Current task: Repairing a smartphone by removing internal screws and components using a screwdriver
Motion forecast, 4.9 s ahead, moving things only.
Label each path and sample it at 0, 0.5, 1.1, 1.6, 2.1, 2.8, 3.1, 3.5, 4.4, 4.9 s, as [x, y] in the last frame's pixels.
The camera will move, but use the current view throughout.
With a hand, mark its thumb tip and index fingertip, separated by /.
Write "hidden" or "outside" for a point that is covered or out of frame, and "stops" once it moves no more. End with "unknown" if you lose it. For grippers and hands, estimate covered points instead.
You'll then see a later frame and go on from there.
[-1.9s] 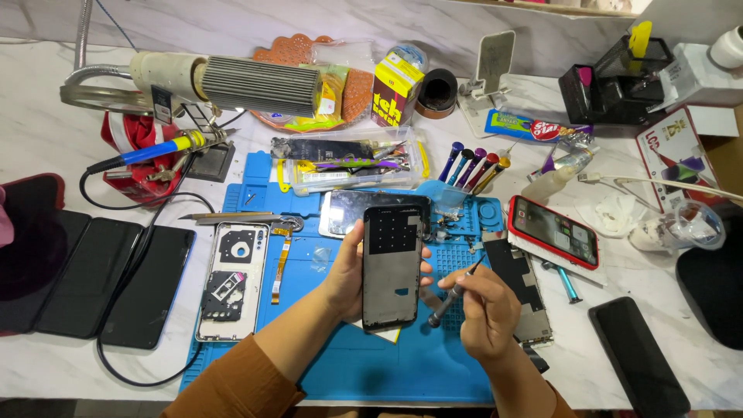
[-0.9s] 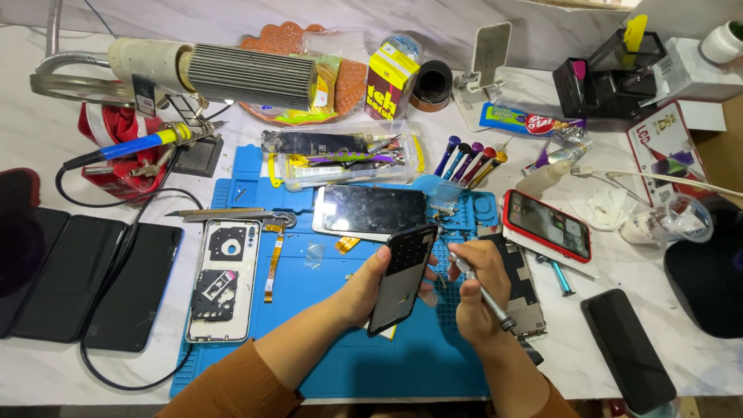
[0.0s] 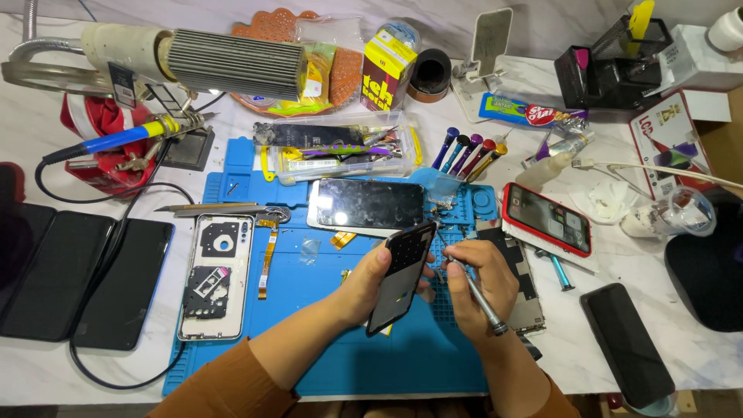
black and gray phone frame: [402, 276] [397, 273] [394, 269] [389, 265] [388, 263] [382, 260] [380, 255] stops
silver precision screwdriver: [475, 291] [469, 292] [463, 293] [460, 296] [457, 291] [445, 290] stops
left hand: [391, 245]/[430, 245] [383, 240]/[425, 249] [377, 235]/[422, 248] [365, 230]/[417, 240] [360, 216]/[418, 232] [356, 212]/[404, 216] [354, 211]/[400, 215] [351, 209]/[397, 213] [353, 216]/[398, 219] [352, 217]/[397, 220]
right hand: [457, 260]/[448, 251] [448, 260]/[437, 256] [442, 261]/[431, 262] [434, 265]/[425, 270] [432, 269]/[426, 273] [422, 284]/[424, 295] [421, 281]/[421, 294] [423, 281]/[421, 295] [421, 274]/[414, 286] [420, 274]/[412, 284]

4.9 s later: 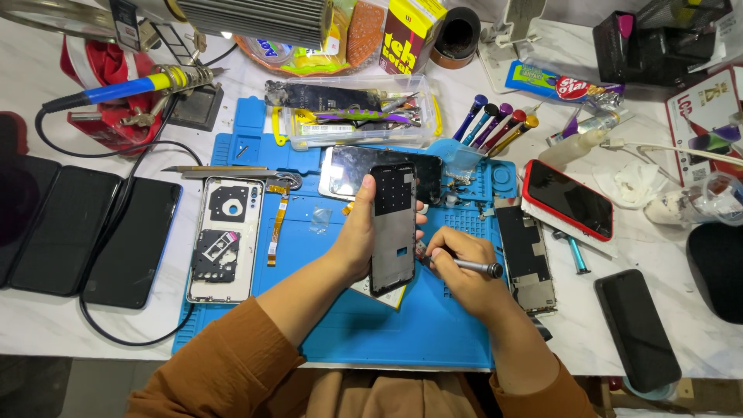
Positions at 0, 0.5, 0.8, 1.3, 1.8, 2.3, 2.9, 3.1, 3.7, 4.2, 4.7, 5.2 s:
black and gray phone frame: [392, 229] [393, 228] [386, 220] [388, 223] [386, 222] [391, 227] [394, 233] [392, 231] [391, 228] [391, 233] [394, 232] [403, 242]
silver precision screwdriver: [462, 264] [458, 265] [455, 261] [459, 259] [451, 260] [461, 260] [459, 268] [456, 269] [454, 270] [449, 273] [459, 267] [464, 269]
left hand: [369, 186]/[415, 193] [370, 179]/[416, 184] [361, 174]/[409, 177] [364, 182]/[410, 185] [361, 178]/[409, 180] [368, 186]/[412, 192] [376, 184]/[419, 198] [373, 186]/[414, 196] [368, 182]/[408, 186] [371, 179]/[412, 191] [377, 180]/[417, 194] [401, 201]/[429, 217]
right hand: [438, 249]/[428, 259] [433, 257]/[432, 271] [435, 256]/[433, 270] [433, 250]/[424, 261] [428, 253]/[420, 264] [436, 242]/[424, 251] [437, 237]/[428, 248] [433, 243]/[424, 255] [430, 250]/[424, 263] [428, 251]/[419, 263] [436, 243]/[426, 253] [450, 234]/[437, 242]

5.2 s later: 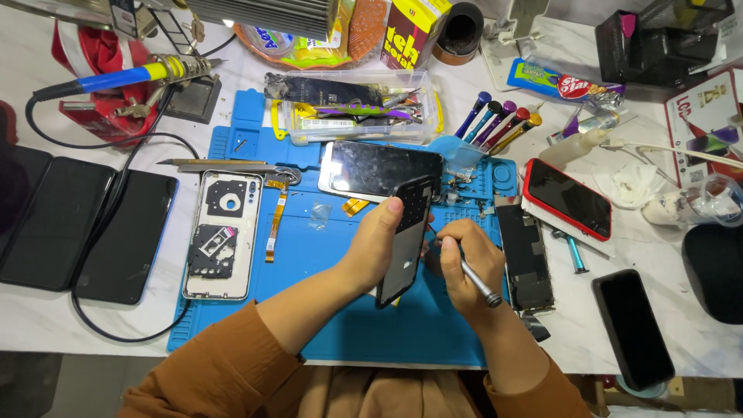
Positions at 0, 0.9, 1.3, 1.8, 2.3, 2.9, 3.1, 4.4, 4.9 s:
black and gray phone frame: [404, 240] [409, 245] [408, 244] [406, 242] [404, 239] [408, 231] [417, 241] [423, 252] [426, 254]
silver precision screwdriver: [467, 268] [469, 276] [466, 273] [457, 269] [457, 260] [478, 256] [465, 258] [455, 277] [462, 277]
left hand: [404, 199]/[430, 215] [405, 209]/[430, 225] [404, 204]/[430, 221] [400, 201]/[432, 221] [395, 193]/[433, 217] [378, 179]/[437, 195] [381, 185]/[443, 204] [393, 205]/[453, 204] [394, 208]/[454, 206]
right hand: [453, 233]/[439, 240] [451, 248]/[442, 262] [446, 249]/[440, 264] [433, 252]/[429, 269] [432, 253]/[430, 270] [450, 243]/[441, 252] [435, 258]/[431, 245] [425, 266]/[422, 269] [433, 264]/[428, 266]

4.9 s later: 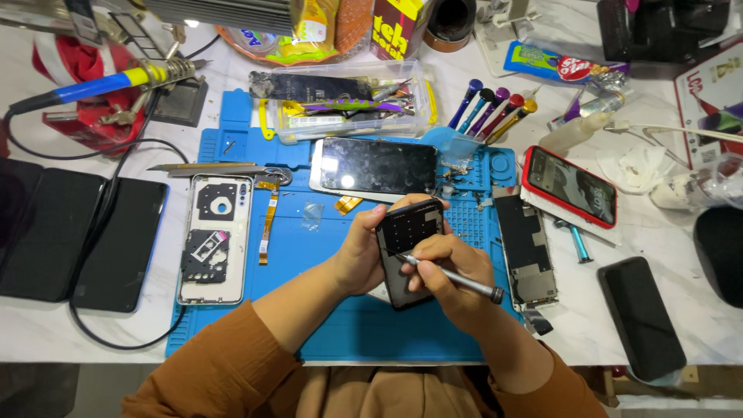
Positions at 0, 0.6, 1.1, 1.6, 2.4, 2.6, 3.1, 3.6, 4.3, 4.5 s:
silver precision screwdriver: [450, 275] [452, 276] [452, 275] [451, 275] [449, 277] [449, 277] [448, 282] [444, 286] [435, 295] [432, 296]
right hand: [420, 263]/[416, 265] [423, 265]/[418, 265] [424, 265]/[416, 263] [423, 265]/[416, 261] [418, 264]/[413, 268] [416, 266]/[413, 270] [414, 268]/[414, 283] [407, 273]/[417, 289] [402, 287]/[419, 302] [399, 291]/[418, 304]

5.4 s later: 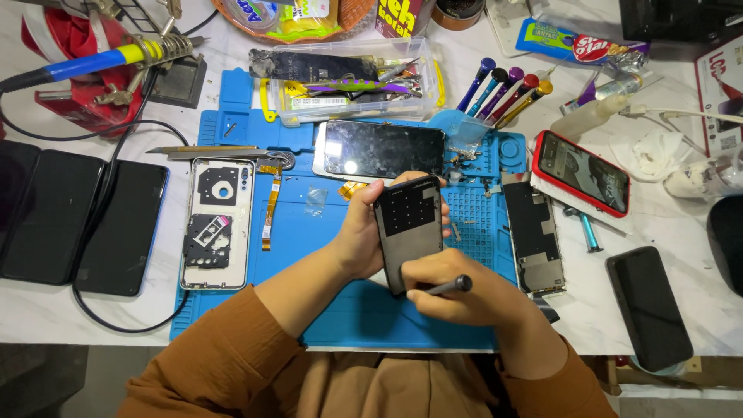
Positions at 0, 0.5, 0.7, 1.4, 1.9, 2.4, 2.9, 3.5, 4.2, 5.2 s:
black and gray phone frame: [410, 235] [372, 197] stops
silver precision screwdriver: [439, 289] [476, 242] [466, 238] [461, 236] [457, 242] [446, 255] [460, 242] [459, 242] [450, 246] [456, 241]
left hand: [379, 185]/[442, 182] [317, 164]/[376, 134] [321, 165]/[376, 137] [324, 162]/[378, 136] [323, 170]/[380, 140] stops
right hand: [408, 291]/[422, 300] [449, 229]/[450, 241] [444, 228]/[444, 240] [439, 224]/[439, 238] [432, 232]/[433, 247] [416, 249]/[421, 264] [432, 233]/[432, 248] stops

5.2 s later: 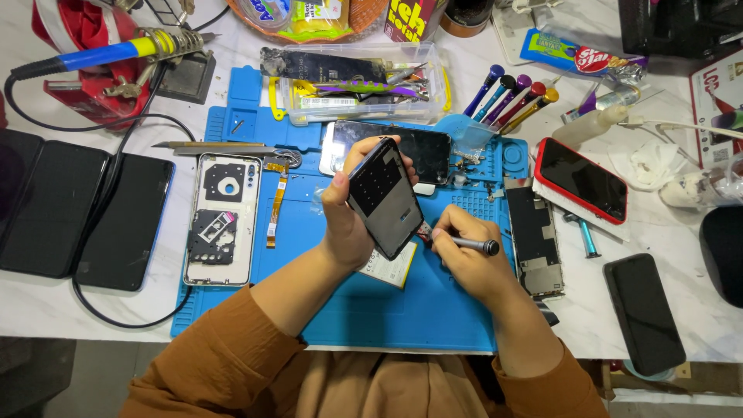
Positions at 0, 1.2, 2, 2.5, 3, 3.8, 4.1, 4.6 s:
silver precision screwdriver: [462, 242] [449, 256] [449, 253] [453, 248] stops
right hand: [437, 232]/[434, 246] [418, 252]/[422, 265] [418, 247]/[425, 261] [425, 240]/[428, 255] [431, 233]/[435, 245] [428, 236]/[427, 250] stops

